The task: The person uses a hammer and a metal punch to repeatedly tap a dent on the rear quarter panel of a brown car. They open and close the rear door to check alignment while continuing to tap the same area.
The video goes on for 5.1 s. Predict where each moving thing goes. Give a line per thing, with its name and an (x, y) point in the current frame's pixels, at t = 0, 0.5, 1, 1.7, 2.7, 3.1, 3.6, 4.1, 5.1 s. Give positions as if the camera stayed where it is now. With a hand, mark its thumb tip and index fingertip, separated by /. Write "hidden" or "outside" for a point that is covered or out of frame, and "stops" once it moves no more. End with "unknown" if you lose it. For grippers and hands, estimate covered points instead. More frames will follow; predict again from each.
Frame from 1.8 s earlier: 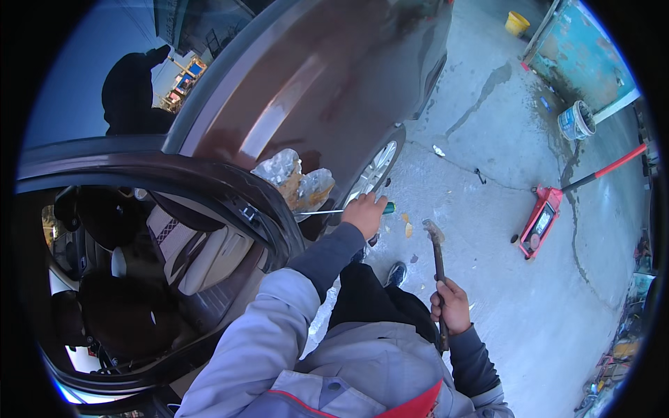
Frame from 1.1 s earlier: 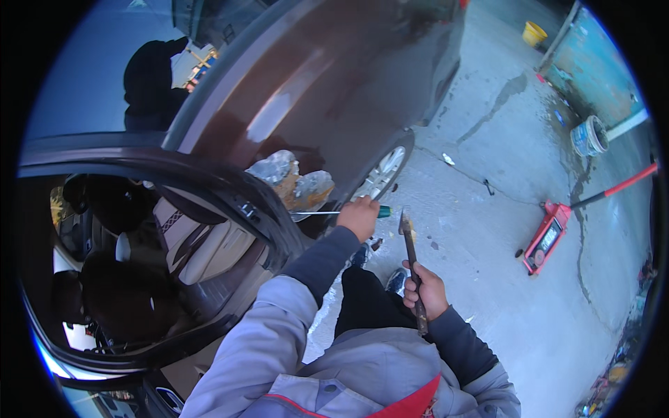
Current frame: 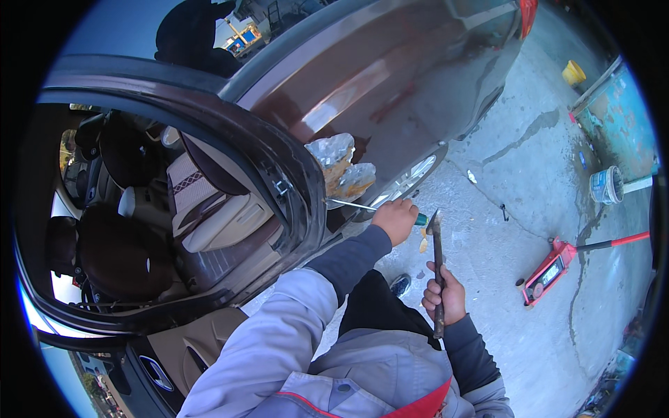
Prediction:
right hand: (445, 266)/(430, 265) (446, 269)/(430, 267) (449, 268)/(433, 267) (445, 277)/(429, 274) (449, 280)/(433, 275) (453, 280)/(437, 274) (446, 281)/(430, 278) stops

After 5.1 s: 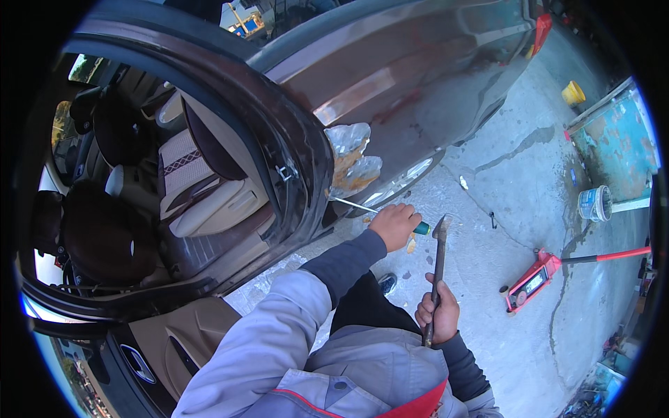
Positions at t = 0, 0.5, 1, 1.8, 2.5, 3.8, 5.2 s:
green-handled screwdriver: (378, 212) (377, 212) (378, 216) (393, 208) (387, 200) (357, 214) (355, 213)
metal hammer: (439, 270) (432, 271) (432, 271) (448, 268) (453, 271) (488, 281) (412, 304)
left hand: (410, 227)/(416, 221) (405, 224)/(412, 217) (408, 232)/(413, 228) (428, 236)/(429, 228) (442, 236)/(430, 234) (399, 259)/(387, 251) (388, 265)/(382, 253)
right hand: (443, 283)/(428, 279) (437, 284)/(421, 280) (439, 284)/(422, 281) (455, 284)/(436, 279) (460, 285)/(442, 279) (460, 333)/(457, 317) (417, 329)/(417, 319)

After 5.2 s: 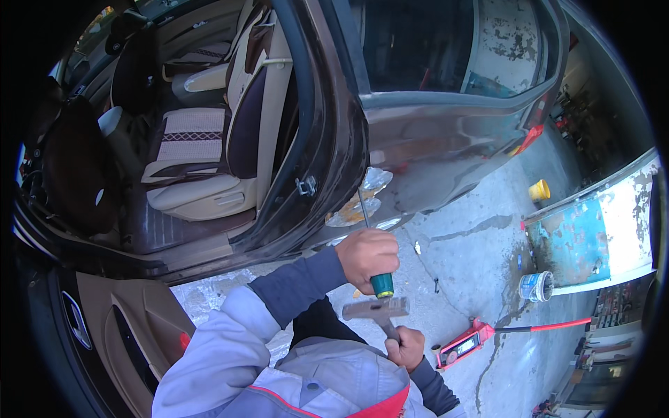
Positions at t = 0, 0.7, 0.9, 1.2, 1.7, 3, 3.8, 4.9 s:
green-handled screwdriver: (370, 234) (369, 249) (357, 262) (352, 289) (341, 307) (286, 270) (297, 187) (300, 186)
metal hammer: (385, 322) (398, 317) (396, 314) (384, 306) (385, 302) (349, 293) (295, 281) (241, 281)
left hand: (382, 280)/(386, 267) (383, 292)/(384, 277) (382, 297)/(379, 285) (351, 299)/(354, 286) (344, 317)/(342, 305) (296, 284)/(291, 275) (277, 218)/(284, 209) (286, 211)/(294, 202)
right hand: (387, 342)/(385, 335) (391, 341)/(395, 343) (390, 340)/(394, 342) (382, 337)/(384, 339) (376, 333)/(382, 334) (325, 318)/(338, 328) (265, 282)/(272, 297) (223, 289)/(237, 299)

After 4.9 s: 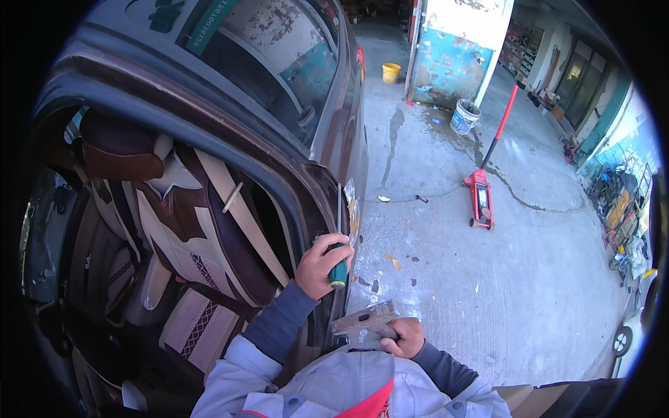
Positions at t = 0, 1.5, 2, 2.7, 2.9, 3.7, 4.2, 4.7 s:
metal hammer: (376, 325) (358, 321) (358, 323) (358, 325) (360, 317) (357, 323) stops

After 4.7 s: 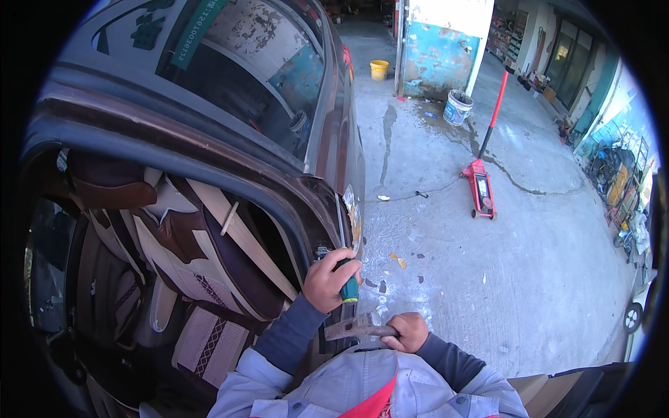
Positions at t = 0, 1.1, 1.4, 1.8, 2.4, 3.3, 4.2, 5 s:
metal hammer: (365, 330) (361, 328) (360, 327) (358, 318) (353, 331) (358, 326) (354, 327) (353, 340)
left hand: (356, 276)/(359, 263) (354, 277)/(359, 265) (354, 278)/(358, 265) (349, 280)/(355, 269) (342, 277)/(348, 269) stops

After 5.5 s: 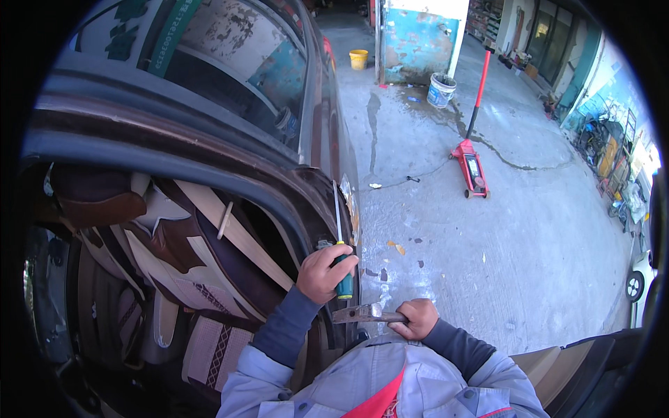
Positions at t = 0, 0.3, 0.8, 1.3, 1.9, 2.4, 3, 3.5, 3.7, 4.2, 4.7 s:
green-handled screwdriver: (341, 245) (341, 246) (340, 245) (342, 247) (340, 247) (340, 247) (341, 247) (340, 246) (341, 246) (342, 242) (353, 235)
metal hammer: (372, 316) (368, 324) (368, 320) (369, 330) (369, 342) (368, 350) (372, 328) (369, 324) (370, 330) (373, 322) (375, 319)
left hand: (348, 270)/(354, 260) (348, 271)/(356, 261) (350, 272)/(356, 260) (349, 271)/(357, 260) (347, 271)/(355, 260) (347, 271)/(355, 261) (347, 271)/(354, 261) (347, 270)/(353, 260) (349, 269)/(355, 259) (351, 265)/(356, 256) (364, 255)/(370, 242)
right hand: (389, 327)/(404, 319) (386, 332)/(398, 322) (384, 335)/(394, 322) (385, 335)/(399, 324) (385, 343)/(401, 331) (384, 342)/(400, 329) (385, 336)/(403, 326) (383, 332)/(401, 324) (383, 333)/(401, 325) (386, 331)/(402, 323) (388, 331)/(403, 320)

